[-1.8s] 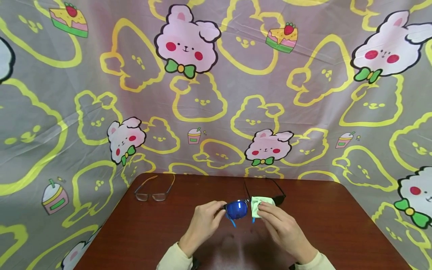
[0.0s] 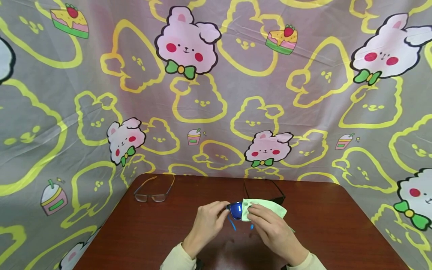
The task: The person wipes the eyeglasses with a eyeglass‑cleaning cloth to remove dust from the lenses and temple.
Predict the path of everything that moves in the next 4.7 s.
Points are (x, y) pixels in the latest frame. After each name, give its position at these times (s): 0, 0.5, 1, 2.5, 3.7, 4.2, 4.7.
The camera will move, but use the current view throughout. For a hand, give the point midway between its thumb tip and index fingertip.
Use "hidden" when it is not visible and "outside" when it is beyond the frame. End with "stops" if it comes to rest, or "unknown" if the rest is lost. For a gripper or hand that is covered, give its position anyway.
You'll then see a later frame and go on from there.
blue-framed sunglasses: (238, 210) (236, 210) (235, 212) (249, 202) (239, 201) (243, 210) (246, 215)
light green cleaning cloth: (263, 207) (262, 207) (261, 208) (260, 213) (272, 230) (275, 231) (270, 231)
left hand: (230, 209) (230, 209) (232, 210) (231, 208) (217, 205) (220, 210) (222, 212)
right hand: (250, 221) (248, 221) (245, 220) (240, 228) (272, 208) (275, 206) (271, 206)

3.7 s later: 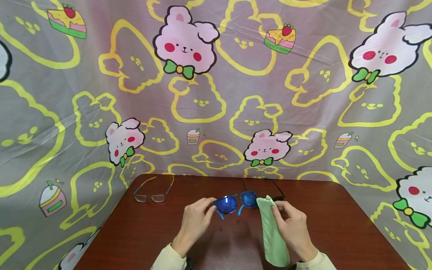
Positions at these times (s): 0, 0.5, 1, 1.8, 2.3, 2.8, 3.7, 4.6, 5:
blue-framed sunglasses: (238, 201) (243, 210) (245, 215) (245, 216) (245, 214) (243, 216) (244, 220) stops
light green cleaning cloth: (272, 229) (274, 230) (269, 231) (265, 229) (266, 222) (263, 218) (264, 212) (264, 214) (265, 215)
left hand: (216, 204) (219, 209) (222, 212) (222, 212) (222, 207) (221, 208) (223, 213) stops
right hand: (272, 207) (274, 205) (270, 205) (269, 208) (271, 209) (268, 211) (266, 213) stops

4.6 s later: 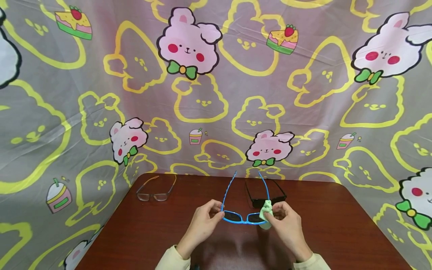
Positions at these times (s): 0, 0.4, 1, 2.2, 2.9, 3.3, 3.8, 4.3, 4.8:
blue-framed sunglasses: (244, 219) (244, 219) (245, 223) (246, 231) (245, 237) (246, 239) (243, 246) (242, 226) (241, 214)
light green cleaning cloth: (266, 214) (266, 215) (268, 214) (271, 211) (275, 209) (277, 207) (283, 214) (284, 210) (277, 216)
left hand: (224, 211) (224, 211) (226, 217) (228, 222) (229, 226) (230, 227) (228, 229) (223, 218) (221, 211)
right hand: (268, 212) (268, 215) (269, 213) (273, 208) (276, 206) (277, 204) (286, 201) (289, 199) (280, 202)

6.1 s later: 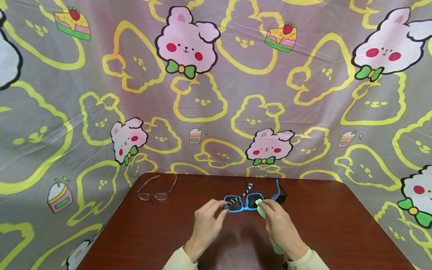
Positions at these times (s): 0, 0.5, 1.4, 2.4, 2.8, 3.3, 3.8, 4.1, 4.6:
light green cleaning cloth: (263, 212) (259, 206) (256, 207) (254, 206) (254, 205) (256, 200) (254, 205) (251, 209) (245, 206)
right hand: (262, 208) (261, 210) (257, 209) (256, 205) (256, 204) (258, 204) (255, 210) (252, 211) (247, 212)

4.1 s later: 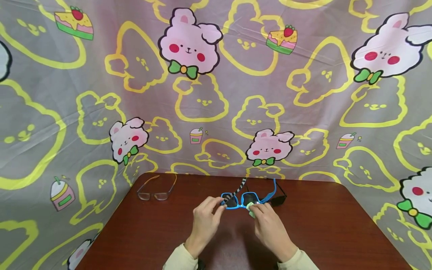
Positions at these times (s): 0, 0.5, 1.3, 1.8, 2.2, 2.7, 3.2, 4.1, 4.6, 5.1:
blue-framed sunglasses: (240, 201) (244, 201) (248, 202) stops
light green cleaning cloth: (251, 209) (246, 206) (243, 206) (242, 208) (242, 207) (241, 207) (241, 206) (239, 203) (236, 201) (235, 201)
left hand: (225, 203) (227, 205) (230, 206) (231, 206) (232, 208) (232, 209) (232, 209) (232, 209) (228, 207) (227, 206)
right hand: (252, 211) (248, 212) (245, 213) (243, 213) (244, 213) (243, 211) (242, 210) (240, 207) (236, 205) (235, 205)

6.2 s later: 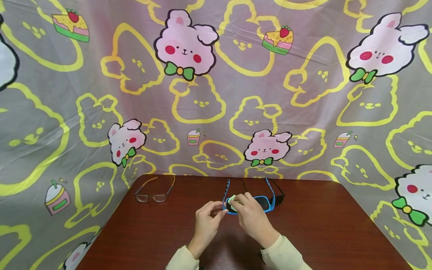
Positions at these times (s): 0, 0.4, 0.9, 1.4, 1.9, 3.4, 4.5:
blue-framed sunglasses: (247, 205) (248, 206) (248, 206) (245, 206) (242, 206) (231, 216) (231, 229)
light green cleaning cloth: (232, 202) (230, 203) (230, 206) (233, 209) (238, 209) (242, 200) (237, 204)
right hand: (232, 206) (231, 208) (232, 210) (235, 213) (239, 206) (244, 201) (237, 206)

